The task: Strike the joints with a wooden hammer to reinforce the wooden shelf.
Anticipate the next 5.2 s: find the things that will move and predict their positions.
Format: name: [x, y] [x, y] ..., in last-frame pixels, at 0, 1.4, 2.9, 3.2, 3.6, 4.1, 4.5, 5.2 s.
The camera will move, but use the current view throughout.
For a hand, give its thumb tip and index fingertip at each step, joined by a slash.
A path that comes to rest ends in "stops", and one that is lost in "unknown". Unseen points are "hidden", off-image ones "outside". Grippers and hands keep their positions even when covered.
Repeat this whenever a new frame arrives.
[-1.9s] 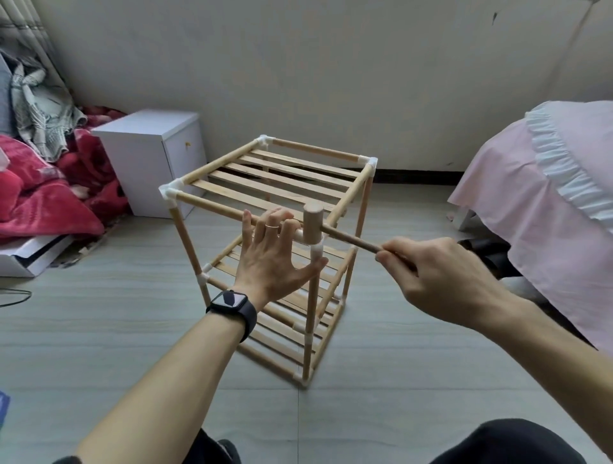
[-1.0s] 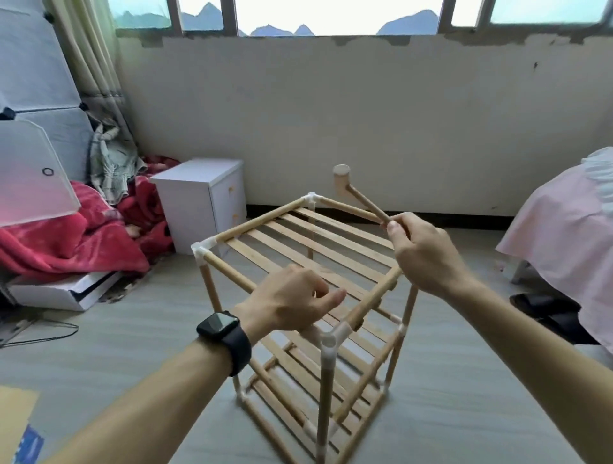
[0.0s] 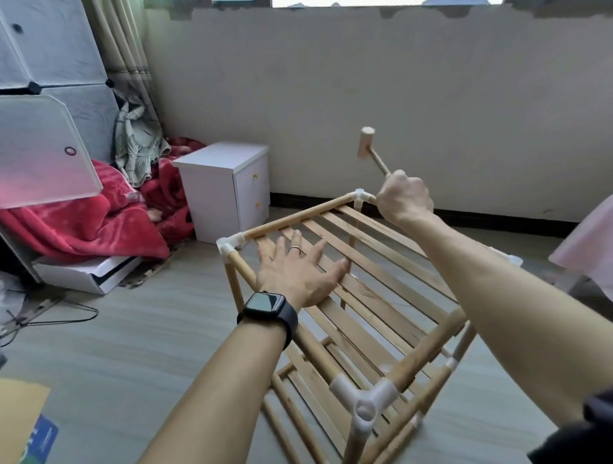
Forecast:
wooden mallet: [380, 164] [523, 331] [413, 362] [351, 364] [276, 376] [274, 336] [360, 362] [485, 378]
wooden slatted shelf: [350, 330] [392, 403] [410, 383] [398, 385] [395, 379] [393, 383] [394, 380] [410, 371]
left hand: [344, 259]/[323, 237] [436, 356]/[393, 363] [297, 365]/[286, 376] [283, 402]/[281, 405] [282, 405]/[278, 407] [285, 407]/[280, 407] [287, 420]/[274, 388] [369, 407]/[355, 417]
right hand: [382, 188]/[390, 195] [562, 371]/[535, 388] [440, 380]/[434, 368] [365, 336]/[357, 348] [273, 332]/[274, 345] [273, 310]/[272, 318] [367, 329]/[361, 347] [495, 318]/[504, 357]

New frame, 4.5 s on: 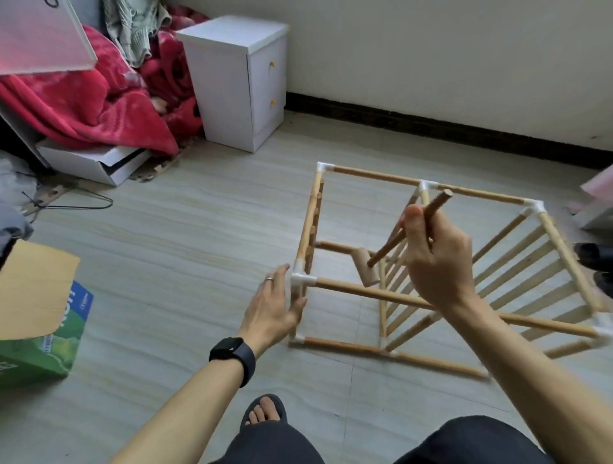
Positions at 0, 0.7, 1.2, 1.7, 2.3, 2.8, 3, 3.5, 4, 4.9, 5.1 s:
wooden mallet: [395, 241] [526, 263] [502, 273] [520, 324] [519, 331] [500, 310] [477, 327] [542, 328] outside outside [610, 296]
wooden slatted shelf: [412, 273] [425, 267] [424, 266] [421, 266] [421, 267] [420, 264] [420, 265] [398, 259] [407, 259] [398, 284] [402, 295]
left hand: [305, 298]/[292, 272] [383, 294]/[369, 301] [381, 286]/[368, 296] [377, 279]/[364, 288] [375, 280]/[362, 289] [375, 281]/[362, 287] [374, 280]/[362, 288] [345, 265]/[336, 273] [461, 325]/[472, 299] [464, 370]/[451, 357] [485, 318]/[472, 309]
right hand: [408, 208]/[398, 227] [553, 206]/[556, 243] [519, 232]/[499, 265] [572, 342]/[532, 338] [538, 358]/[520, 356] [541, 350]/[515, 372] [516, 359]/[512, 384] [574, 376]/[558, 399] outside outside outside/[602, 349]

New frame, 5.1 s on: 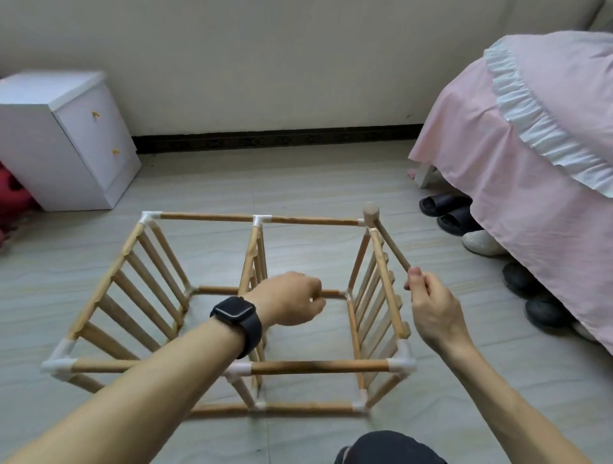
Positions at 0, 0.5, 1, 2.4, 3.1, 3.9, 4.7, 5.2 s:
wooden mallet: [394, 248] [391, 222] [404, 203] [279, 232] [308, 291] [304, 169] [301, 288] [286, 214]
wooden slatted shelf: [251, 311] [249, 306] [249, 306] [250, 335] [251, 318] [234, 309] [265, 321] [259, 318]
left hand: [323, 302]/[317, 297] [253, 272]/[249, 268] [255, 271]/[248, 271] [265, 312]/[245, 264] [263, 281]/[248, 244] [202, 228]/[193, 229] [227, 246]/[217, 225] [262, 284]/[253, 273]
right hand: [413, 268]/[403, 291] [408, 235]/[410, 253] [412, 231]/[415, 247] [294, 240]/[300, 260] [328, 309]/[329, 333] [320, 188]/[326, 210] [316, 295]/[312, 317] [295, 186]/[295, 199]

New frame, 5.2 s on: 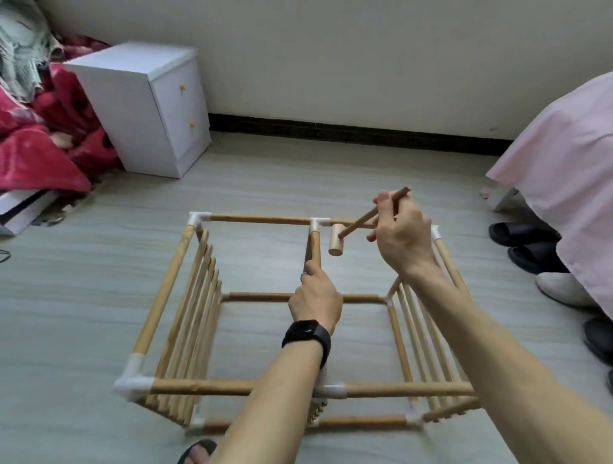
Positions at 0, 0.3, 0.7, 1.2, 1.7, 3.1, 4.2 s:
wooden mallet: [364, 218] [335, 186] [336, 184] [274, 207] [210, 158] [355, 307] [346, 331]
wooden slatted shelf: [314, 320] [315, 316] [316, 316] [306, 327] [297, 328] [302, 281] [308, 283]
left hand: [319, 284]/[311, 270] [316, 283]/[310, 266] [321, 287]/[312, 264] [183, 294]/[167, 265] [167, 297]/[166, 293] [222, 249]/[221, 248] [283, 306]/[272, 314]
right hand: [383, 190]/[377, 204] [352, 155]/[348, 163] [346, 153]/[346, 165] [270, 217]/[274, 221] [228, 181]/[229, 194] [379, 335]/[369, 348] [375, 348]/[374, 375]

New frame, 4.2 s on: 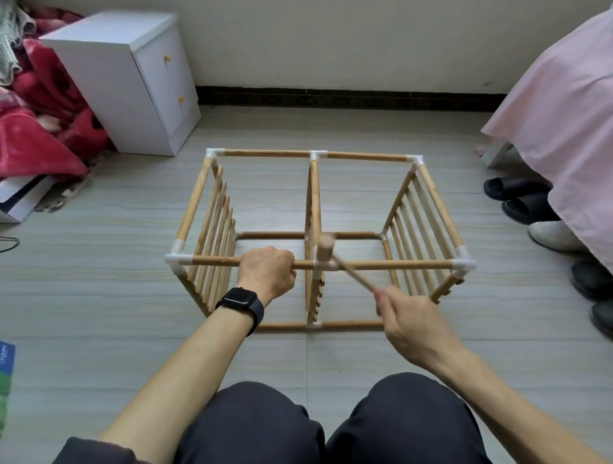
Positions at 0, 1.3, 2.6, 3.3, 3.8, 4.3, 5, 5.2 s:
wooden mallet: [353, 274] [190, 251] [186, 246] [201, 249] [190, 258] [191, 240] [208, 263] [178, 219]
wooden slatted shelf: [314, 239] [301, 241] [301, 239] stops
left hand: [292, 262]/[283, 270] [195, 274]/[188, 282] [199, 271]/[195, 279] stops
right hand: [380, 285]/[380, 310] [210, 255]/[224, 262] [213, 253]/[227, 260] [221, 254]/[235, 264] [211, 258]/[226, 267] [215, 247]/[230, 261] [228, 270]/[242, 284] [206, 227]/[200, 218]

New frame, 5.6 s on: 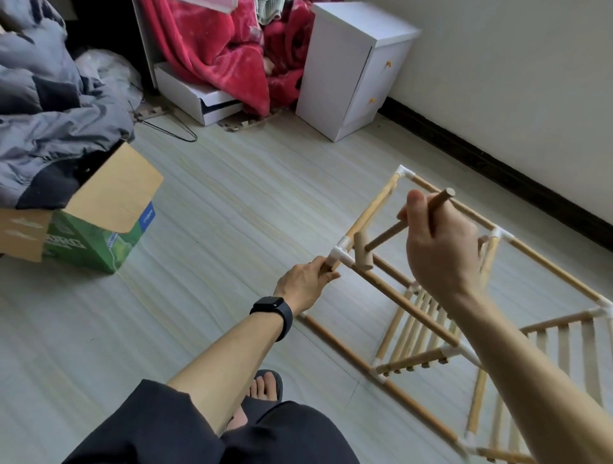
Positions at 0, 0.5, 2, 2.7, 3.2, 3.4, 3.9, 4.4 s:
wooden mallet: [395, 230] [365, 210] outside outside outside outside outside outside
wooden slatted shelf: [445, 311] [444, 306] [456, 305] [455, 300] [452, 303] [441, 311] [418, 315] [416, 312]
left hand: [335, 268]/[323, 266] [335, 269]/[323, 267] [438, 323]/[437, 290] [484, 352]/[467, 354] [482, 354]/[465, 357] [447, 397]/[433, 382] [425, 290]/[474, 253] [423, 286]/[468, 250]
right hand: [414, 193]/[398, 218] [390, 163]/[373, 184] outside outside outside outside outside outside

